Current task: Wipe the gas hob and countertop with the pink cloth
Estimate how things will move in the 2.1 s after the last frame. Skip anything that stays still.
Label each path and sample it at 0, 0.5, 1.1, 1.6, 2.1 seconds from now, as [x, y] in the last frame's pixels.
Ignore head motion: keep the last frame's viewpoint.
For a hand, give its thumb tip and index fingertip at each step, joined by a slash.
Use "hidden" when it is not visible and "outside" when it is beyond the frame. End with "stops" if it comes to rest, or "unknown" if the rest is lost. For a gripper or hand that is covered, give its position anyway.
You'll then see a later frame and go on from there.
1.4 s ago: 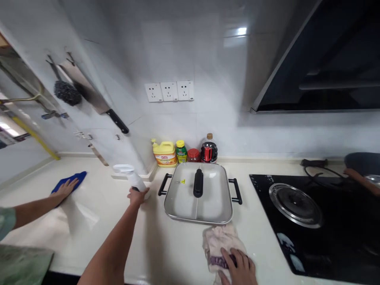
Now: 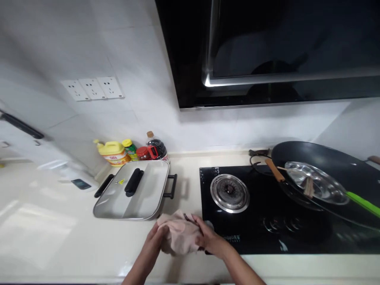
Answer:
pink cloth: [179, 234] [191, 222] [197, 221] [195, 214] [172, 232]
left hand: [167, 226]/[170, 222] [174, 212]/[182, 205] [188, 217]/[190, 202] [173, 219]/[179, 208] [152, 253]/[144, 234]
right hand: [195, 236]/[187, 216] [204, 202]/[191, 207] [196, 206]/[195, 201] [216, 198]/[215, 193] [199, 203]/[203, 198]

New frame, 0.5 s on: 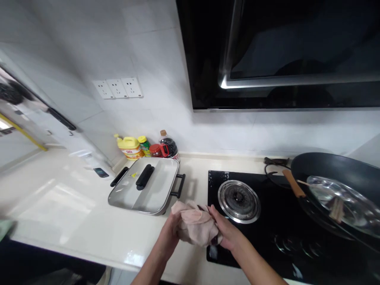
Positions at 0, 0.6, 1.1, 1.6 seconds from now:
pink cloth: [195, 224] [200, 224] [199, 217] [176, 230]
left hand: [179, 211]/[188, 205] [193, 218]/[196, 203] [178, 218]/[184, 208] [156, 246]/[151, 226]
right hand: [210, 206]/[196, 209] [201, 209]/[201, 204] [222, 204]/[222, 198] [205, 205]/[210, 202]

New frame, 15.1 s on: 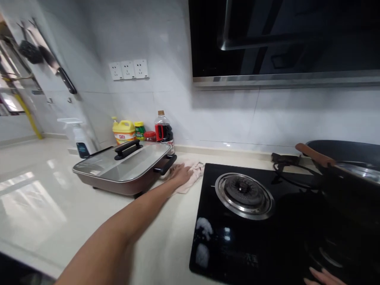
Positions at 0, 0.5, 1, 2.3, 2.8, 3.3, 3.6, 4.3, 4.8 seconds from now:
pink cloth: [187, 176] [208, 175] [198, 203] [163, 257] [206, 240] outside outside [131, 270] outside
left hand: [193, 171]/[191, 168] [218, 172]/[214, 169] [208, 194]/[214, 192] [181, 262]/[186, 235] [235, 257]/[236, 235] outside outside [112, 276]/[121, 245] outside

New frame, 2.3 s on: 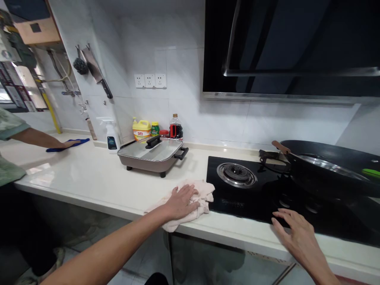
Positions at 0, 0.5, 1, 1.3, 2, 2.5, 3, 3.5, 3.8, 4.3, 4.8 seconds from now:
pink cloth: [187, 203] [212, 196] [247, 224] [233, 222] [169, 209] [235, 228] [212, 221] [187, 215] [237, 229] [227, 227] [173, 211]
left hand: [199, 203]/[199, 194] [230, 201]/[231, 194] [285, 250]/[284, 231] [256, 249]/[253, 232] [155, 214]/[158, 199] [237, 259]/[225, 222] [206, 241]/[200, 213] [180, 227]/[176, 208] [230, 262]/[226, 226] [215, 231]/[211, 222] [164, 207]/[165, 200]
right hand: [274, 222]/[274, 215] [274, 220]/[274, 216] [281, 228]/[279, 216] [257, 227]/[255, 221] [180, 220]/[185, 213] [257, 228]/[258, 221] [227, 222]/[233, 224] [197, 233]/[203, 215] [257, 232]/[255, 221] [238, 232]/[242, 225] [179, 226]/[188, 214]

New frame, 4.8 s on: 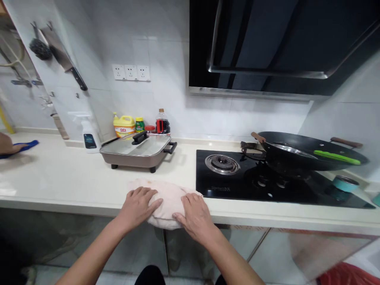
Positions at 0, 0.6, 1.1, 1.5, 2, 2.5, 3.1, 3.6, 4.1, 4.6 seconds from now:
pink cloth: [166, 203] [246, 207] [260, 207] [275, 205] [297, 207] [240, 206] [315, 214] [253, 212] [312, 205] [283, 211]
left hand: [157, 200]/[157, 194] [243, 231]/[239, 207] [249, 218]/[257, 209] [225, 205]/[228, 196] [190, 191]/[188, 186] [191, 194]/[190, 187] stops
right hand: [174, 215]/[181, 203] [268, 208]/[266, 202] [271, 204]/[274, 193] [304, 200]/[297, 192] [278, 194]/[285, 189] [234, 200]/[232, 193] [315, 205]/[317, 205] [247, 200]/[248, 202] [323, 188]/[323, 183] [271, 191]/[275, 187]

